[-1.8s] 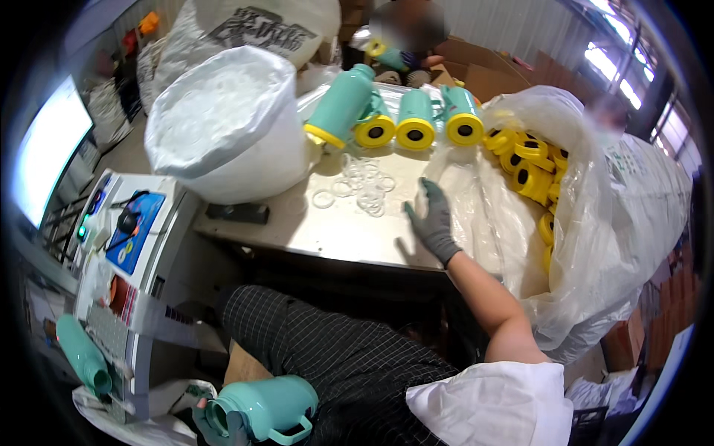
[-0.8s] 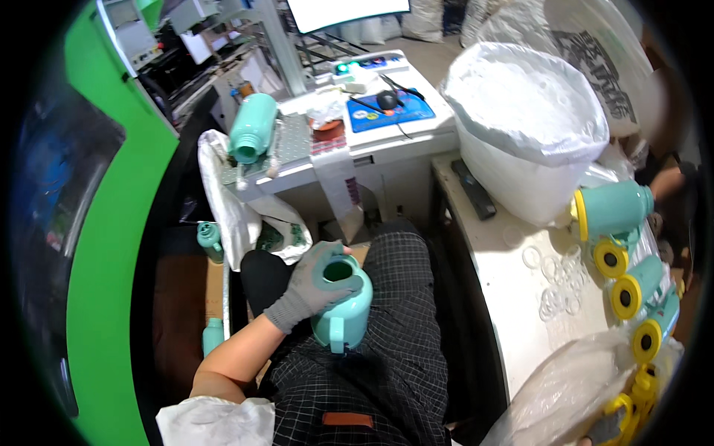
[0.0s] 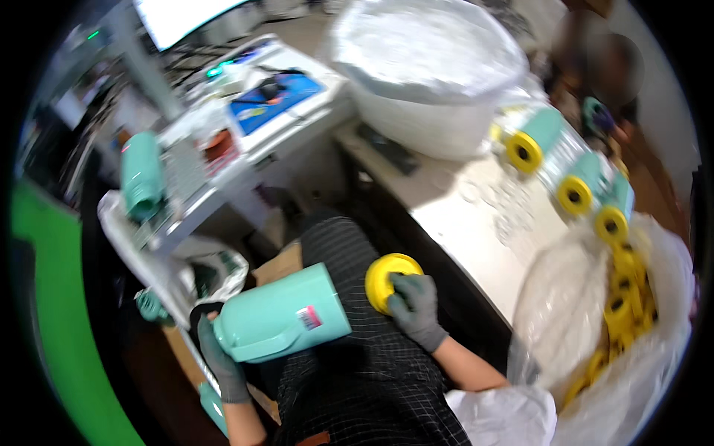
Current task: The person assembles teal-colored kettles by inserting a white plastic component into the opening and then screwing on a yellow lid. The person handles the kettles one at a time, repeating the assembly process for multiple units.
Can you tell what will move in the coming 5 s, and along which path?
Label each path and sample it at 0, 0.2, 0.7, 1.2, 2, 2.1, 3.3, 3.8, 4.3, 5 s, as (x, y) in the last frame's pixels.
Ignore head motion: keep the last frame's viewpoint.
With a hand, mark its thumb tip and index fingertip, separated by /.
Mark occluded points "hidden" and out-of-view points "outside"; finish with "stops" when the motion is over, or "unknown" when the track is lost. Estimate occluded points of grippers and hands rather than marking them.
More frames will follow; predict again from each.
teal kettle body: (283, 316) (313, 300) (300, 317) (295, 313) (584, 164) (581, 131) (604, 278) stops
yellow screw-on lid: (393, 282) (403, 273) (374, 284) (378, 278) (561, 200) (562, 139) (586, 251) stops
large plastic bag of yellow lids: (600, 329) (600, 329) (600, 329) (600, 329) (600, 329) (600, 329) (600, 329) (622, 388) (631, 373) (620, 359)
left hand: (205, 320)/(215, 314) (235, 310)/(248, 302) (265, 316)/(281, 306) (227, 323)/(239, 316) (355, 333)/(336, 283) (349, 330)/(330, 285) (316, 289)/(317, 267) (337, 306)/(340, 290) (339, 283)/(325, 283) (329, 292)/(322, 290)
right hand: (389, 299)/(393, 278) (400, 279)/(410, 264) (362, 337)/(362, 287) (374, 309)/(376, 273) (579, 218)/(567, 204) (585, 188)/(575, 170) (536, 314)/(580, 315) (608, 421)/(609, 420) unknown

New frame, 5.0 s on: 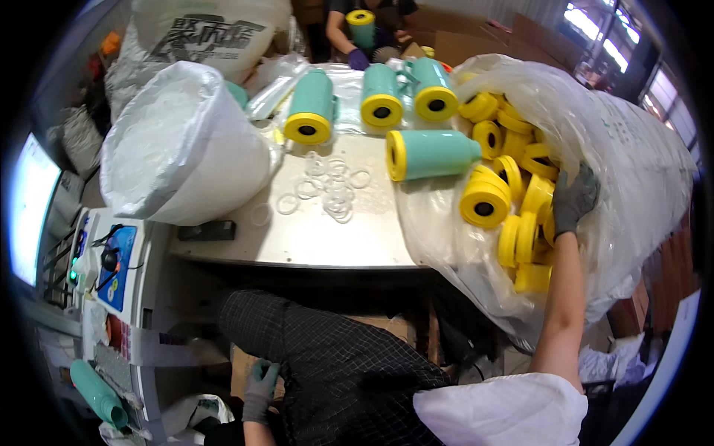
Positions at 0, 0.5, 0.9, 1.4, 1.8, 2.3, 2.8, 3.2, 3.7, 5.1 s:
teal kettle body: (437, 154) (455, 170) (470, 162) (349, 52) (329, 88) stops
yellow screw-on lid: (395, 155) (402, 176) (444, 180) (328, 82) (307, 141) stops
large plastic bag of yellow lids: (552, 190) (529, 222) (438, 318) stops
left hand: (276, 366)/(272, 368) (288, 373)/(287, 375) (290, 382)/(291, 385) (286, 382)/(282, 382) (292, 381)/(284, 383) (299, 395)/(286, 389) outside outside outside (322, 405)/(276, 355)
right hand: (565, 171)/(581, 163) (417, 155)/(433, 131) (456, 182)/(476, 159) (355, 97)/(365, 69) (362, 150)/(385, 122) (239, 298)/(216, 268) (270, 363)/(243, 350) (264, 361)/(243, 345) (259, 371)/(237, 356) (315, 398)/(304, 386)

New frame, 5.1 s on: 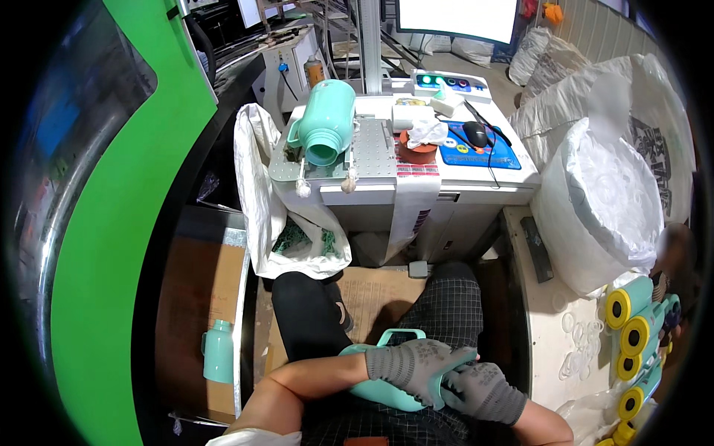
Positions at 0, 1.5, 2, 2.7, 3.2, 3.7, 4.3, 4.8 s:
teal kettle body: (390, 379) (420, 367) (406, 364) (401, 359) (393, 372) (389, 377) (402, 352) (401, 349)
white plastic ring: (569, 323) (563, 327) (414, 348) hidden hidden hidden hidden hidden
left hand: (435, 403)/(475, 354) (407, 382)/(435, 341) (399, 372)/(401, 361) (402, 379)/(419, 346) (406, 355)/(405, 337) (407, 348)/(407, 340) (392, 223)/(372, 207) (398, 241)/(398, 222)
right hand: (442, 396)/(448, 382) (559, 332)/(563, 330) (427, 343)/(430, 318) (401, 388)/(414, 372) (405, 389)/(408, 373) (405, 393)/(414, 373) (435, 371)/(441, 350) (431, 234)/(424, 228)

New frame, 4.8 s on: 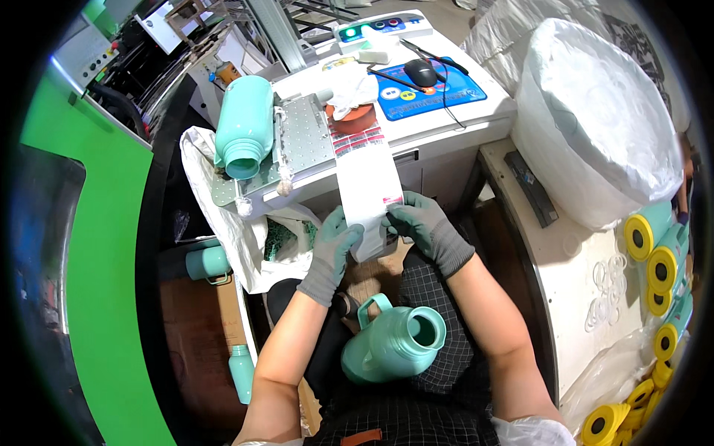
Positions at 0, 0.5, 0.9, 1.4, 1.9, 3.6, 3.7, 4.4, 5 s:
teal kettle body: (390, 345) (390, 345) (390, 345) (390, 345) (399, 354) (358, 341) (358, 341) (358, 342) (360, 329)
strip of red labels: (369, 190) (368, 168) (366, 167) (366, 181) stops
small red label sticker: (393, 201) (396, 201) (391, 200) hidden hidden hidden hidden hidden (284, 316)
left hand: (359, 228)/(355, 205) (388, 203)/(380, 196) (383, 203)/(374, 195) (360, 268)/(355, 260) (444, 358)/(443, 349) (275, 319)/(280, 314) (276, 319)/(281, 314) (280, 323)/(284, 319) (281, 318)/(288, 319)
right hand: (391, 209)/(384, 203) (394, 214)/(384, 199) (394, 217)/(385, 201) (403, 213)/(410, 184) (480, 343)/(474, 336) (392, 386)/(410, 323) (390, 387)/(409, 323) (388, 387)/(409, 324) (396, 390)/(421, 322)

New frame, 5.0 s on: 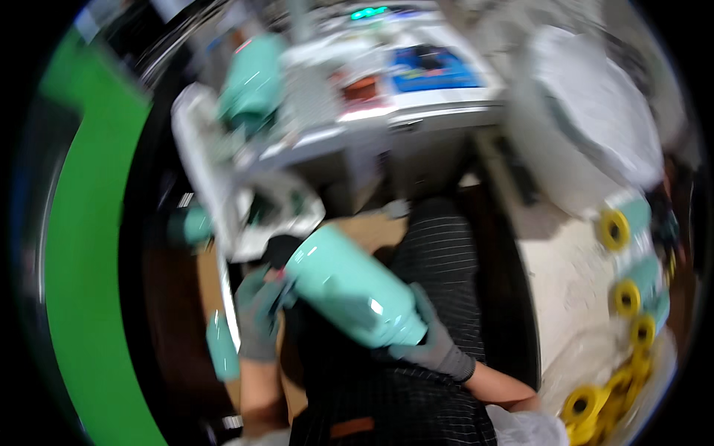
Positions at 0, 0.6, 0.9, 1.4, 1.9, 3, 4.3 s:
teal kettle body: (252, 80) (252, 80) (252, 80) (242, 80) (320, 321) (345, 310) (336, 290)
teal kettle body: (355, 289) (350, 302) (346, 294) (434, 153) (211, 93) (267, 77) (267, 77)
small red label sticker: (277, 274) (307, 293) (324, 263) (427, 98) hidden hidden hidden
left hand: (273, 276)/(280, 279) (303, 298)/(300, 302) (265, 293)/(244, 287) (258, 126)/(272, 102) (352, 306)/(317, 261) (307, 283)/(298, 246) (282, 247)/(279, 227)
right hand: (390, 355)/(412, 286) (393, 359)/(414, 294) (404, 340)/(417, 280) (483, 219)/(501, 173) (263, 135)/(251, 84) (498, 271)/(523, 250) (521, 276)/(516, 267)

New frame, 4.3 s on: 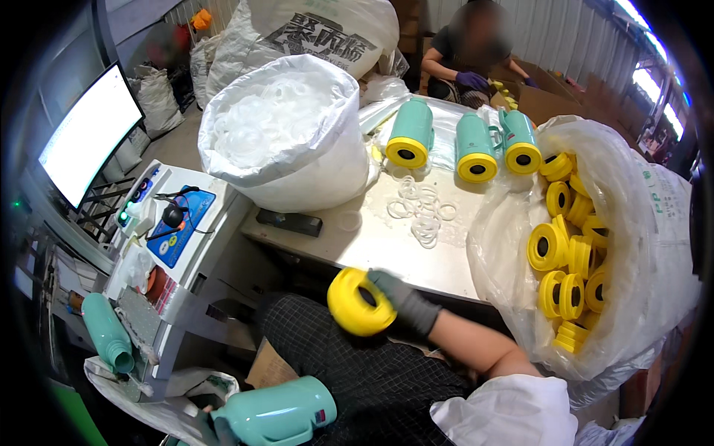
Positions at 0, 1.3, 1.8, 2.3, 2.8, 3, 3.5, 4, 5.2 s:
teal kettle body: (277, 413) (250, 393) (238, 385) (266, 375) (308, 385) (290, 373) (448, 126) hidden (402, 181)
teal kettle body: outside outside outside outside outside outside outside outside (329, 394)
yellow screw-on lid: (360, 301) (255, 352) (245, 343) (298, 321) (383, 336) (340, 309) (444, 172) hidden (411, 206)
left hand: (216, 418)/(206, 407) (266, 407)/(266, 392) (239, 427)/(235, 411) (220, 417)/(213, 400) (231, 415)/(218, 396) (243, 412)/(221, 390) (284, 401)/(254, 379) outside (342, 416)/(278, 387)
right hand: (371, 277)/(365, 274) (316, 370)/(292, 332) (309, 363)/(289, 325) (318, 338)/(298, 310) (340, 276)/(313, 260) (350, 317)/(337, 305) (472, 160)/(456, 157) (398, 216)/(390, 206) (338, 424)/(289, 369)

